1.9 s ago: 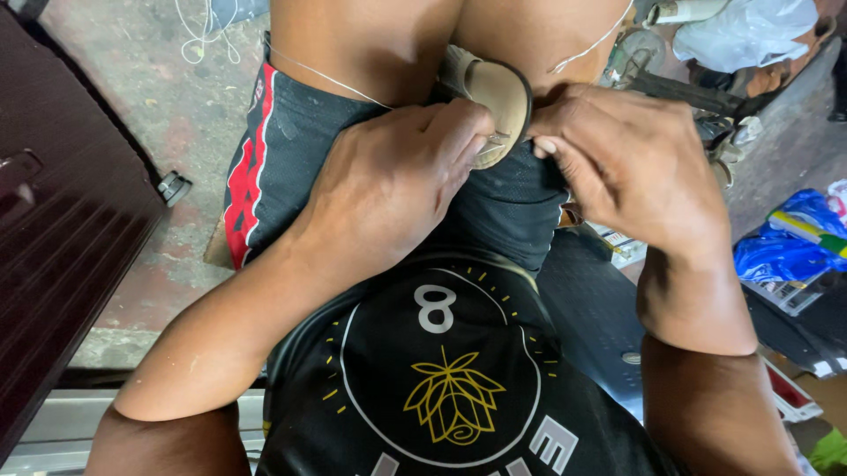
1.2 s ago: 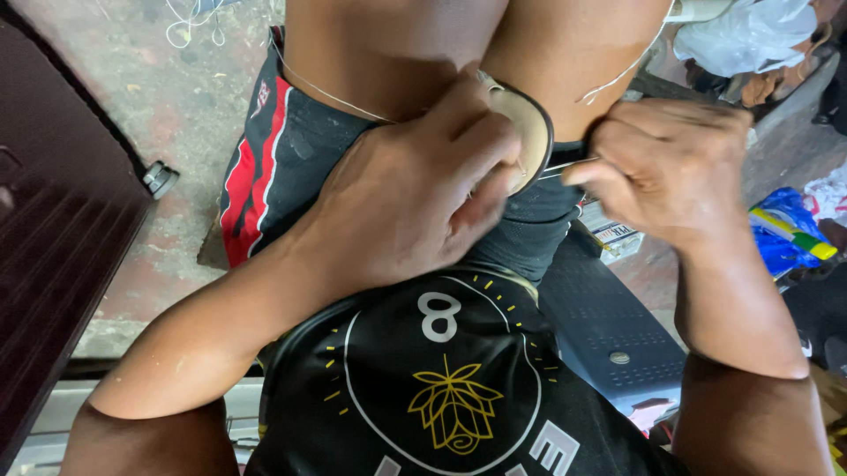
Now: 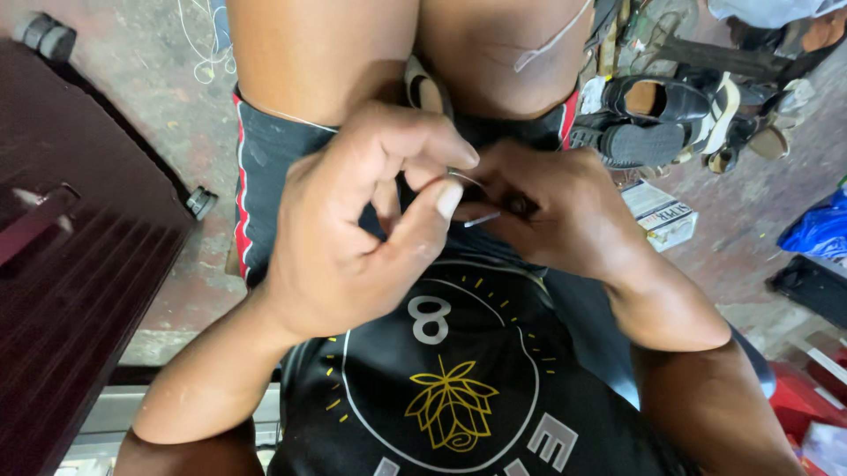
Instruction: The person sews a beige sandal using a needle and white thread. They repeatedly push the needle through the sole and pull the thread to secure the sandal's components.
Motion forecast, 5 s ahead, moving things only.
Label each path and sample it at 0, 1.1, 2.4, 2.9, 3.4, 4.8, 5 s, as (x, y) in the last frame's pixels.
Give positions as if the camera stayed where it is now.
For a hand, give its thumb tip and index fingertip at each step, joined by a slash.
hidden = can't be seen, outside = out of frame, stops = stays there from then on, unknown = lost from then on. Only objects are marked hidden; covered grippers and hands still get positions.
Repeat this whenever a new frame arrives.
beige sandal: (427, 93) hidden (400, 141) (406, 154) (338, 153) (370, 106) (369, 118)
yellow-handled needle awl: (519, 205) hidden (488, 182) (483, 177) hidden (584, 92) (583, 92)
white thread: (466, 180) (468, 200) (273, 110) (395, 155) (446, 160) stops
left hand: (442, 182)/(446, 147) (493, 225)/(478, 87) (352, 175)/(313, 154) (336, 178)/(313, 147) (388, 182)/(369, 176) (403, 197)/(392, 166) (412, 205)/(391, 146)
right hand: (472, 216)/(481, 179) (698, 69)/(711, 29) (431, 182)/(459, 130) (430, 184)/(461, 110) (442, 238)/(493, 109) (564, 101)/(561, 139) (571, 89)/(559, 125)

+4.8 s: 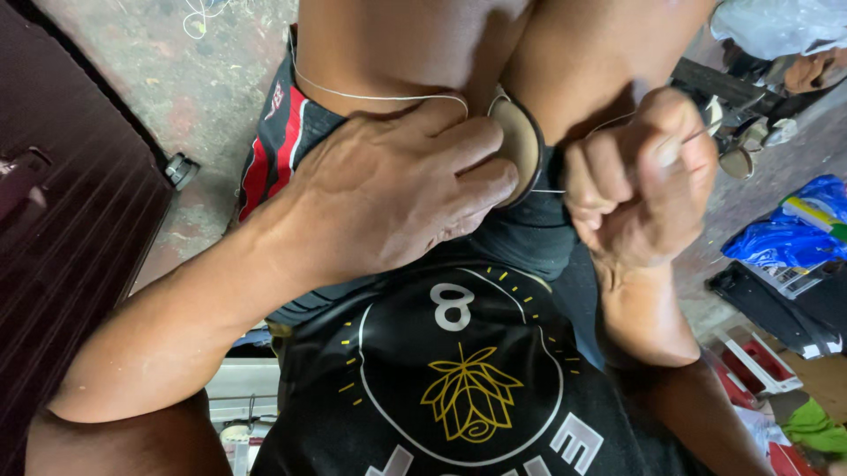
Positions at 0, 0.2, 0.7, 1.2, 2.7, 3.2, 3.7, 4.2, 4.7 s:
beige sandal: (517, 143) (523, 152) (476, 135) (451, 137) (562, 167) (561, 155) (558, 154) (549, 154) (544, 135)
yellow-handled needle awl: (691, 138) (697, 141) (607, 165) (531, 184) (672, 169) (664, 183) (648, 185) (637, 164) (644, 151)
white thread: (548, 192) (554, 189) (510, 149) (351, 91) (351, 91) (351, 91) (351, 91) (351, 91) (549, 167)
left hand: (482, 213)/(482, 184) (495, 224)/(492, 168) (458, 182)/(440, 140) (436, 182)/(431, 141) (562, 149)/(535, 146) (558, 139)/(534, 132) (556, 138)/(534, 131) (501, 145)/(478, 146) (478, 191)/(484, 163)
right hand: (677, 147)/(648, 174) (693, 140)/(655, 164) (581, 172)/(577, 137) (480, 157)/(468, 128) (614, 161)/(606, 144) (614, 163)/(602, 150) (597, 162)/(591, 151) (592, 156)/(599, 157) (598, 145)/(602, 147)

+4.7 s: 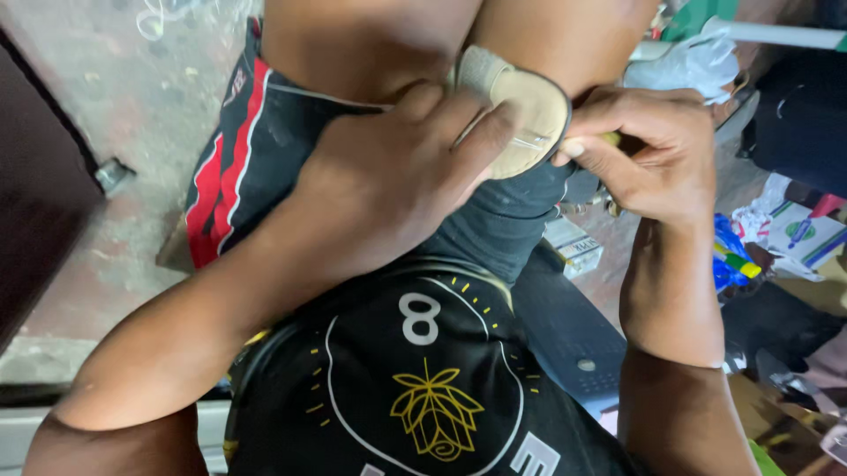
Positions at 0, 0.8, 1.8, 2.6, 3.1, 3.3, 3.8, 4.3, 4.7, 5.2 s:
beige sandal: (519, 116) (524, 116) (525, 109) (500, 97) (483, 89) (483, 89) (483, 89) (483, 89) (475, 137) (459, 128)
yellow-handled needle awl: (603, 139) (600, 160) (569, 145) (622, 171) (666, 192) hidden hidden hidden (515, 183) (523, 183)
white thread: (527, 141) (342, 104) (512, 151) (542, 183) (565, 184) (557, 174) (495, 194) (539, 173) (455, 157) (385, 90)
left hand: (459, 165)/(467, 133) (508, 156)/(513, 133) (503, 134)/(504, 118) (549, 167)/(588, 132) (514, 201)/(606, 113) (541, 206)/(620, 97) (540, 230)/(604, 71) (459, 189)/(525, 107) (423, 158)/(420, 163) (247, 2)/(166, 25)
right hand: (563, 134)/(566, 137) (552, 149)/(547, 139) (545, 146)/(611, 156) (518, 179)/(554, 183) (588, 183)/(598, 175) (531, 170)/(558, 163) (724, 80)/(713, 69) (592, 187)/(577, 133) (444, 182)/(490, 120) (466, 167)/(509, 129)

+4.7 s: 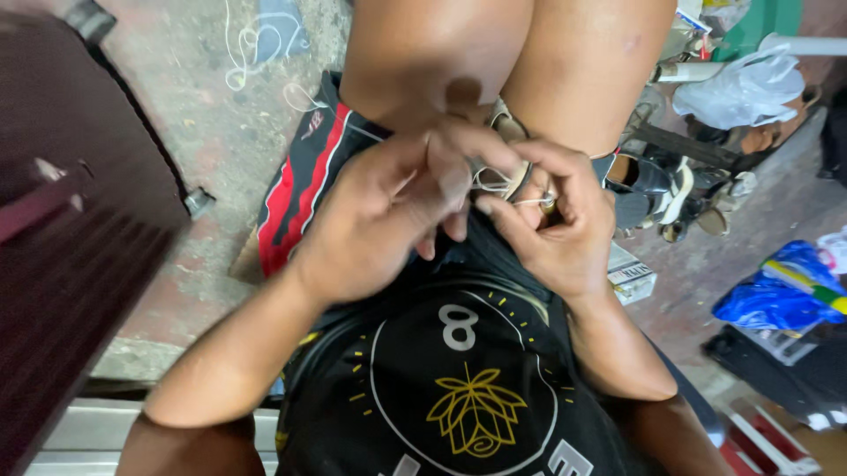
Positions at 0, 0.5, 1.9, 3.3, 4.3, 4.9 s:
beige sandal: (508, 165) (495, 158) (502, 143) (553, 126) (535, 145) (590, 166)
yellow-handled needle awl: (547, 204) (554, 203) hidden (675, 158) (583, 195) (644, 173)
white thread: (492, 182) (434, 130) (533, 180) (582, 167) (411, 93) (411, 93)
left hand: (464, 184)/(462, 187) (338, 77)/(283, 96) (496, 178)/(478, 161) (543, 214)/(511, 142) (508, 171)/(506, 132) (566, 149)/(563, 139)
right hand: (485, 203)/(523, 151) (504, 190)/(541, 157) (530, 191)/(559, 168) (717, 129)/(649, 142) (538, 173)/(532, 140) (623, 165)/(597, 150)

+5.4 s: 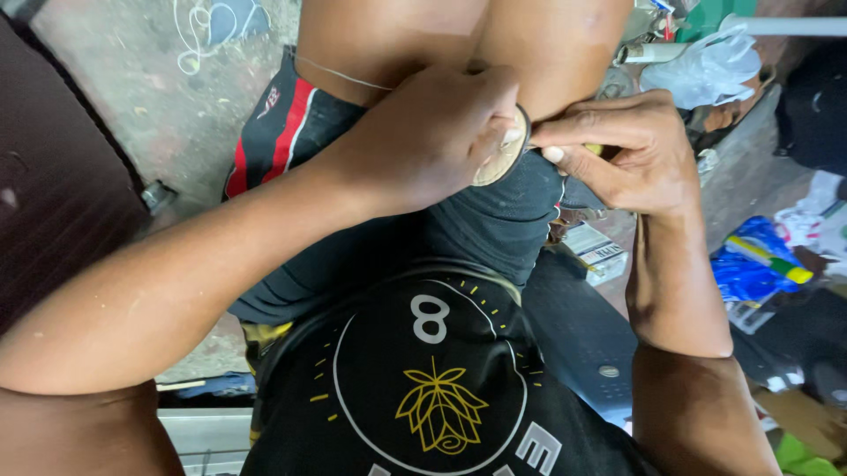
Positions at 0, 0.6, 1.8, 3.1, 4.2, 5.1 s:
beige sandal: (506, 145) (513, 148) (502, 139) (504, 124) hidden hidden
yellow-handled needle awl: (588, 149) (583, 160) (592, 145) hidden hidden (529, 208)
white thread: (347, 77) (347, 77) hidden (358, 103) (530, 194) (478, 145)
left hand: (511, 126)/(487, 120) (509, 135)/(488, 124) (413, 128)/(418, 142) (492, 146)/(474, 142) (535, 169)/(535, 156) (485, 137)/(539, 80)
right hand: (548, 150)/(540, 135) (543, 156)/(540, 145) (550, 144)/(552, 140) (518, 149)/(568, 150) (533, 188)/(587, 187) (496, 207)/(510, 178)

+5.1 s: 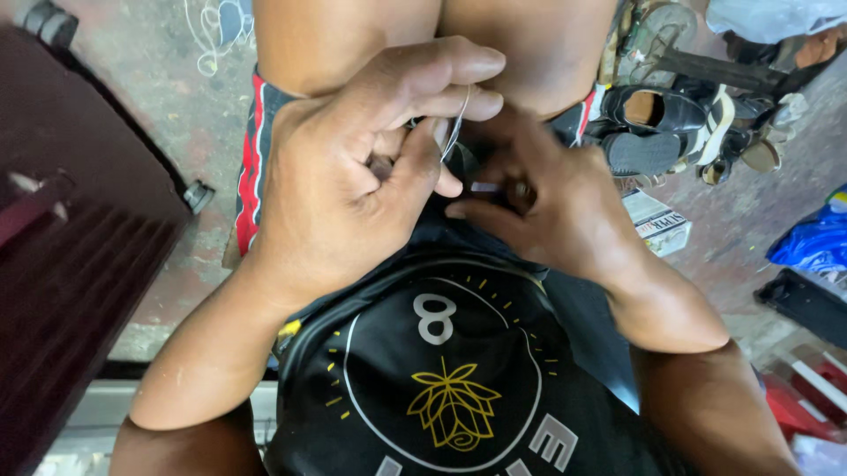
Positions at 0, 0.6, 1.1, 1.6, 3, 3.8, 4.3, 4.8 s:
beige sandal: hidden hidden hidden (425, 124) (417, 125) (402, 127) (439, 101) (530, 134)
yellow-handled needle awl: (521, 192) hidden hidden (563, 165) hidden (546, 157) (576, 81) (657, 131)
white thread: (457, 126) (492, 170) (494, 127) (487, 151) (471, 139) (448, 146) (531, 44) (567, 122)
left hand: (436, 122)/(477, 49) (490, 206)/(512, 78) (496, 212)/(498, 41) (388, 166)/(373, 141) (411, 154)/(379, 146) (377, 148)/(371, 151) (449, 155)/(403, 143) (520, 188)/(521, 113)
right hand: (485, 193)/(497, 160) (570, 115)/(578, 107) (672, 111)/(674, 82) (510, 177)/(544, 99) (476, 237)/(507, 70) (477, 158)/(528, 149) (555, 105)/(558, 139) (710, 72)/(680, 98)

